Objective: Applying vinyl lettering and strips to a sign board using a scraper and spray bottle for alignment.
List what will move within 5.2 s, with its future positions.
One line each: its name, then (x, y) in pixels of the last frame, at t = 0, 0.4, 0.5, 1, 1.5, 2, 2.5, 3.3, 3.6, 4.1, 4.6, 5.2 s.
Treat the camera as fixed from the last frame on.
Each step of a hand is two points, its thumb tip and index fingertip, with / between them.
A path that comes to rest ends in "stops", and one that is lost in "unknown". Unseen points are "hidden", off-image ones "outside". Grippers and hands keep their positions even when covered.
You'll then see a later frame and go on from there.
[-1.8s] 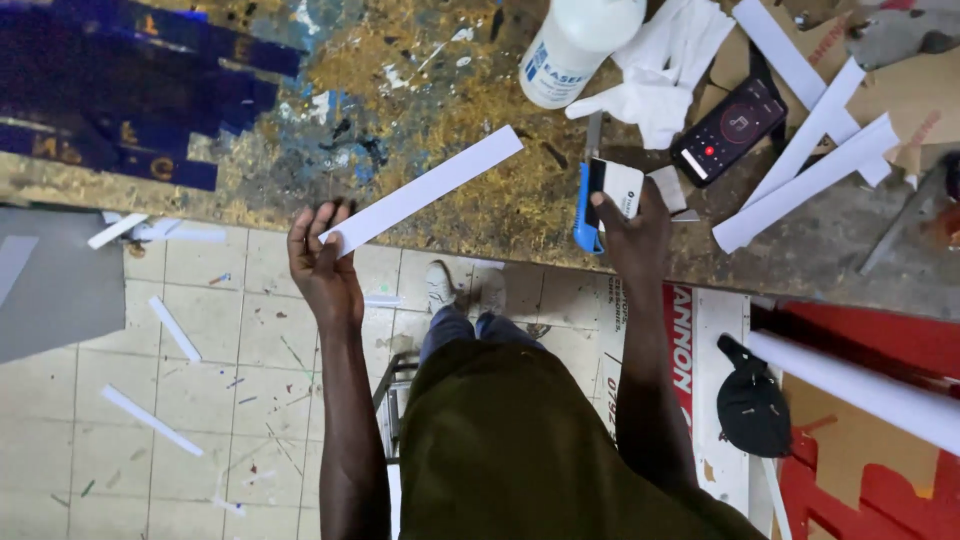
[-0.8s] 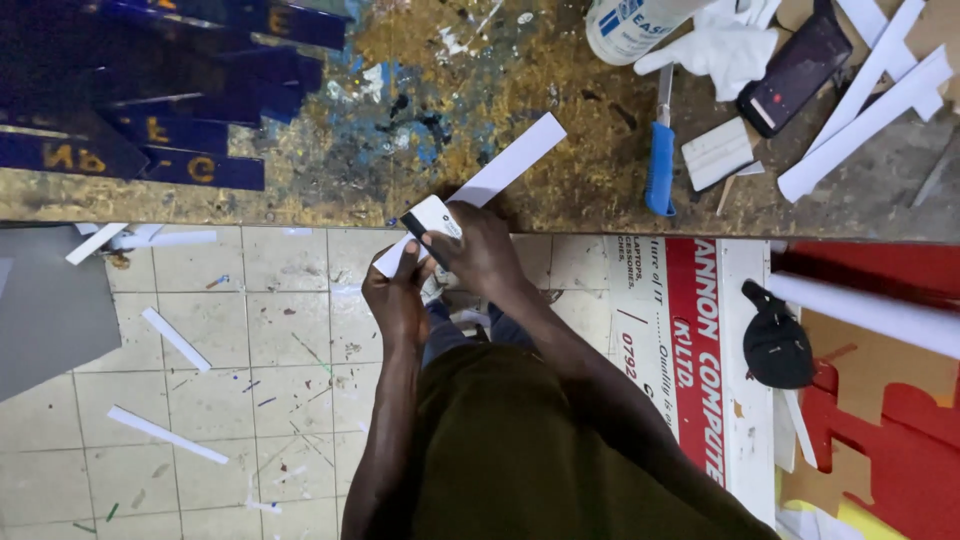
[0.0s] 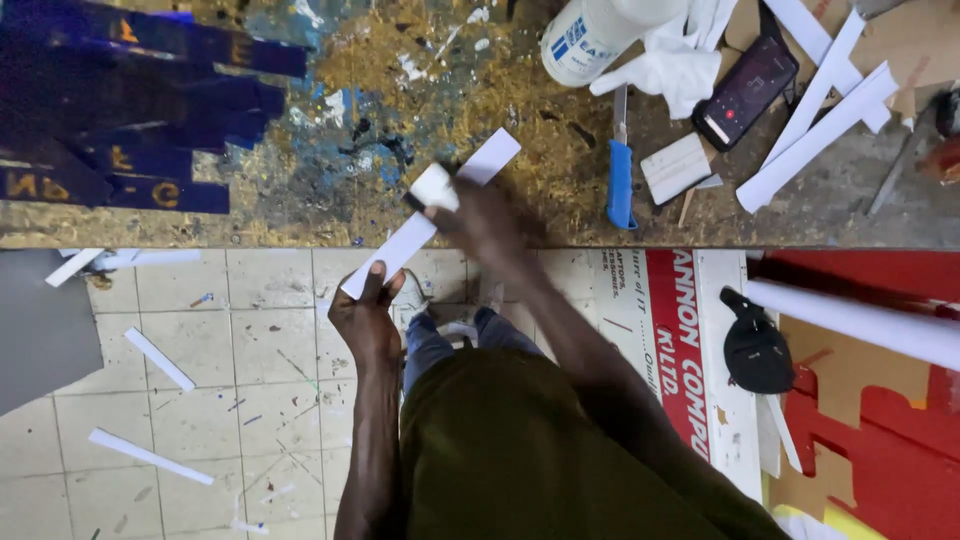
long white vinyl strip: (429, 216) (427, 210) (431, 219) (429, 193) (441, 180) (444, 191) (453, 158) (466, 138) stops
white squeegee with black felt edge and logo: (435, 192) (448, 187) (512, 141) (506, 121) (385, 235) (513, 117) (512, 102) (422, 208) (460, 152) (431, 214) (364, 304) (445, 233)
left hand: (377, 262)/(376, 262) (375, 261)/(373, 260) (374, 261)/(373, 261) (355, 262)/(368, 257) (366, 263)/(383, 257) (386, 265)/(390, 258) (396, 249)/(397, 246) (404, 245)/(406, 243) (405, 246)/(412, 239) (401, 264)/(412, 250) (323, 285)/(336, 291) (357, 284)/(359, 274)
right hand: (417, 194)/(437, 177) (448, 183)/(466, 184) (508, 143)/(522, 123) (502, 124)/(509, 90) (389, 242)/(402, 223) (501, 111)/(530, 70) (492, 105)/(528, 62) (421, 213)/(444, 181) (450, 164)/(467, 137) (420, 222)/(432, 189) (358, 308)/(346, 273) (447, 240)/(441, 225)

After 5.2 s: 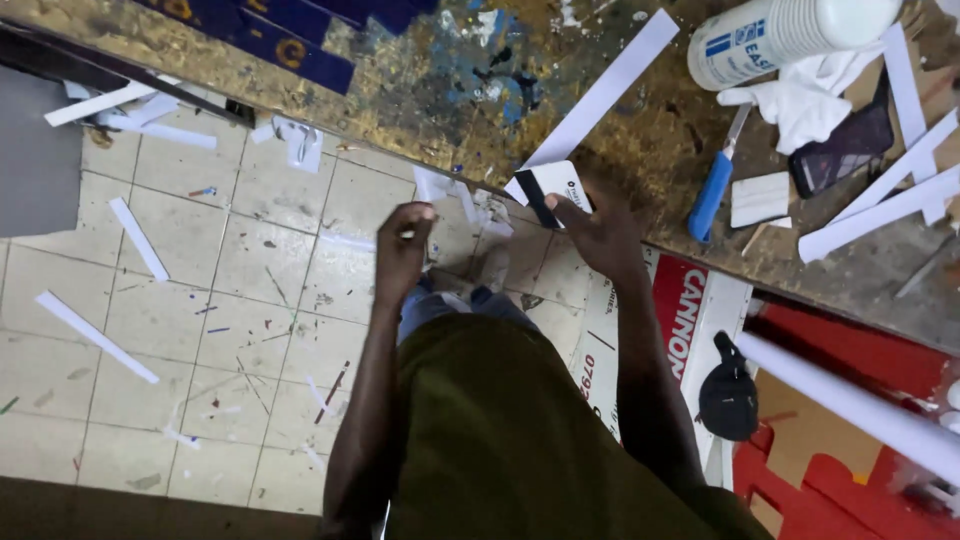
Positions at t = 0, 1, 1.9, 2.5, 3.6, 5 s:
long white vinyl strip: (591, 108) (591, 108) (574, 141) (573, 141) (571, 143) (572, 133)
white squeegee with black felt edge and logo: (554, 193) (517, 207) (585, 180) (602, 84) (580, 101) (533, 144)
left hand: (426, 223)/(429, 214) (471, 197)/(501, 203) (519, 214)/(518, 222) (531, 216)/(532, 239) (530, 210)/(533, 231) (514, 214)/(516, 227)
right hand: (556, 200)/(549, 185) (526, 212)/(528, 196) (593, 192)/(586, 171) (607, 128)/(603, 75) (588, 127)/(589, 84) (544, 160)/(545, 108)

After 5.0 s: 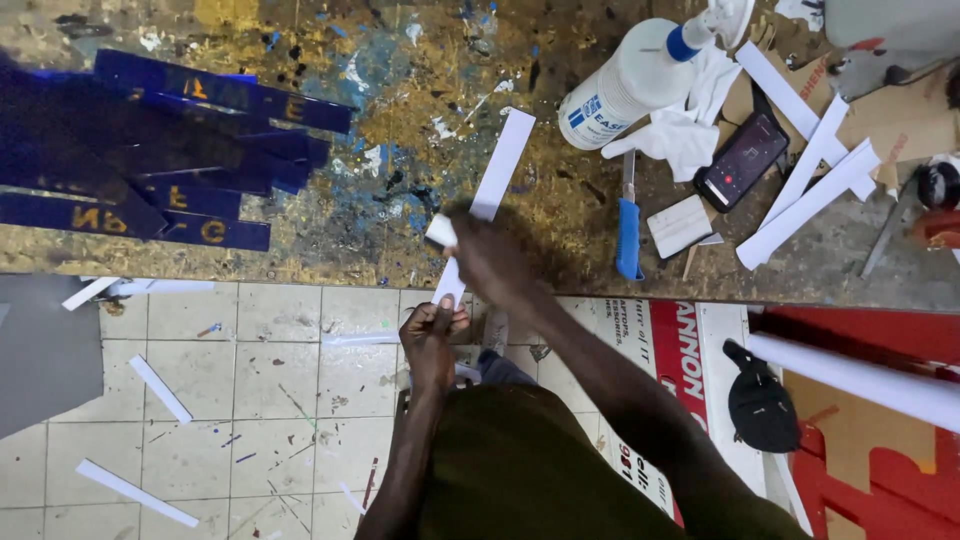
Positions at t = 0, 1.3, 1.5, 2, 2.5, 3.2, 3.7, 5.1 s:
long white vinyl strip: (485, 212) (485, 178) stops
white squeegee with black felt edge and logo: (447, 234) (506, 106) (481, 175) (492, 177) (483, 162) (464, 220) (455, 223) (468, 273)
left hand: (448, 298)/(454, 309) (446, 280)/(441, 312) (449, 280)/(449, 308) (412, 243)/(417, 226) (469, 192)/(494, 113) (472, 170)/(494, 133) (469, 189)/(496, 132) (426, 284)/(441, 288)
right hand: (462, 245)/(448, 201) (513, 128)/(519, 106) (494, 188)/(491, 171) (488, 189)/(498, 159) (485, 173)/(505, 118) (465, 234)/(477, 204) (453, 232)/(472, 190) (447, 261)/(473, 225)

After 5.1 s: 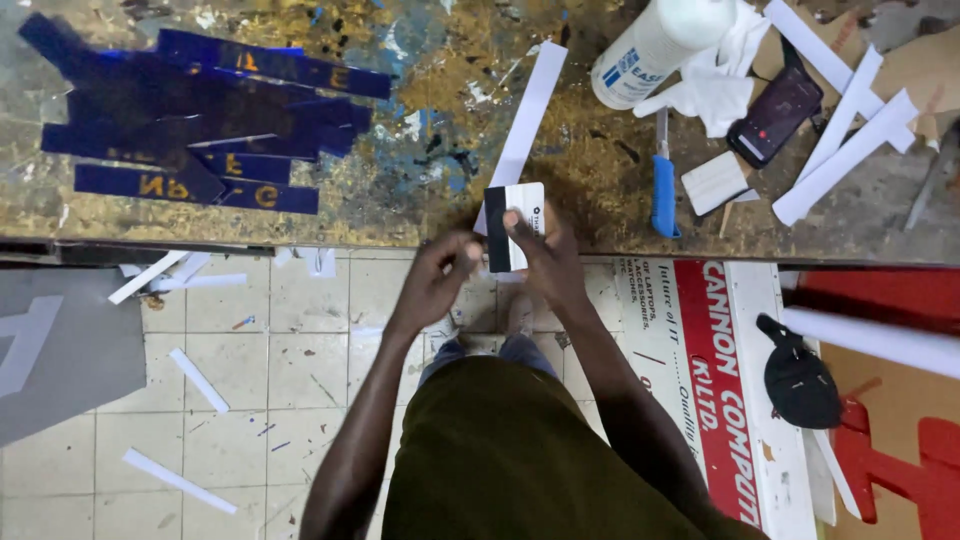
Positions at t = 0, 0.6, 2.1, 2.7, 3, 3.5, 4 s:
white squeegee with black felt edge and logo: (514, 226) (411, 305) (507, 287) (770, 182) (731, 106) (748, 3) (818, 13)
crumpled white cloth: (717, 83) (717, 83) (717, 83) (717, 83) (717, 83) (734, 31) (757, 3)
left hand: (476, 236)/(490, 240) (371, 289)/(398, 316) (424, 319)/(408, 296) (717, 172)/(703, 92) (686, 131)/(685, 73) (754, 33)/(744, 42) outside
right hand: (497, 211)/(516, 182) (414, 301)/(405, 252) (508, 286)/(498, 271) (788, 167)/(760, 168) (759, 69)/(738, 82) outside/(710, 2) outside/(805, 12)

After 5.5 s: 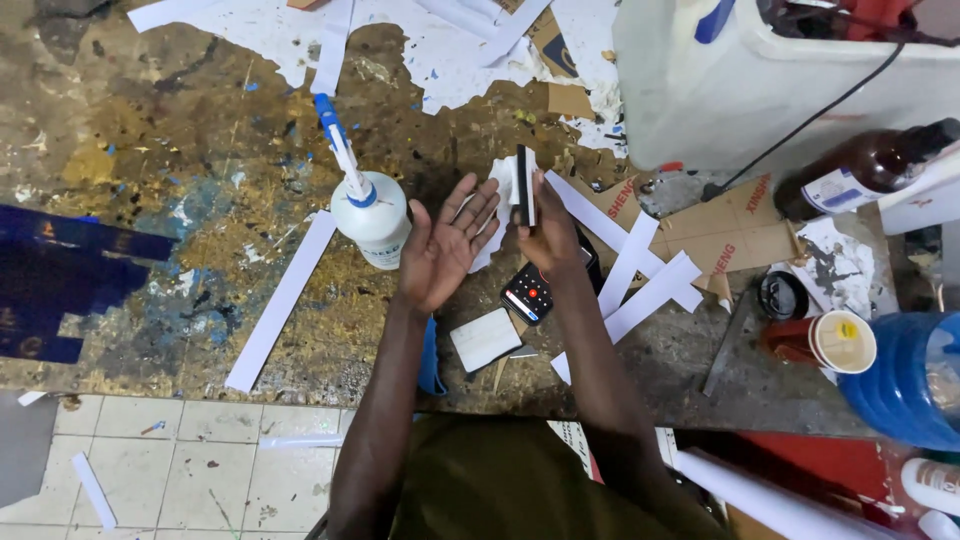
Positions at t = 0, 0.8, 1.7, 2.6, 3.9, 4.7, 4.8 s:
white squeegee with black felt edge and logo: (525, 186) (492, 289) (260, 347) (237, 384) (299, 346) (340, 231) (347, 210)
left hand: (408, 204)/(475, 174) (361, 351)/(362, 316) (212, 417)/(201, 387) (210, 423)/(200, 396) (232, 396)/(250, 380) (252, 401)/(272, 383) (250, 400)/(271, 383)
right hand: (539, 172)/(523, 193) (495, 282)/(490, 271) (259, 342)/(268, 316) (239, 380)/(242, 353) (284, 349)/(301, 326) (342, 236)/(358, 215) (350, 217)/(362, 197)

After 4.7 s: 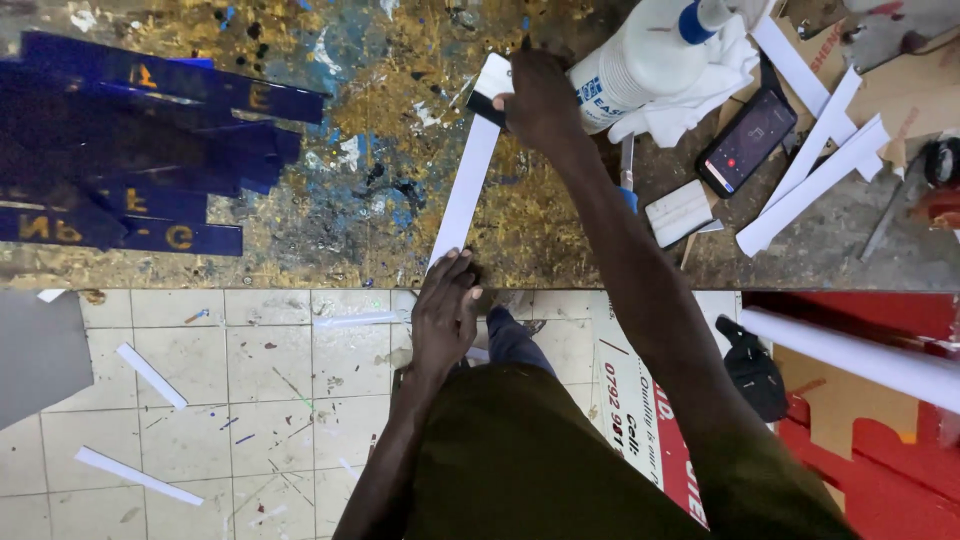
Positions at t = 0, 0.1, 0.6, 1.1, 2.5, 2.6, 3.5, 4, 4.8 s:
white squeegee with black felt edge and logo: (494, 91) (501, 63) (460, 207) (476, 54) (475, 72) (475, 56) (475, 46) (476, 77) (455, 180)
left hand: (473, 292)/(476, 272) (472, 292)/(477, 273) (474, 289)/(478, 265) (481, 286)/(478, 270) (473, 284)/(476, 255) (475, 285)/(476, 259) (476, 292)/(478, 262) (490, 297)/(474, 261) (436, 154)/(462, 120)
right hand: (498, 97)/(516, 70) (504, 71)/(523, 43) (476, 212)/(466, 178) (478, 64)/(487, 37) (504, 85)/(484, 63) (500, 93)/(479, 63) (500, 67)/(466, 38) (477, 98)/(487, 52) (464, 194)/(462, 166)

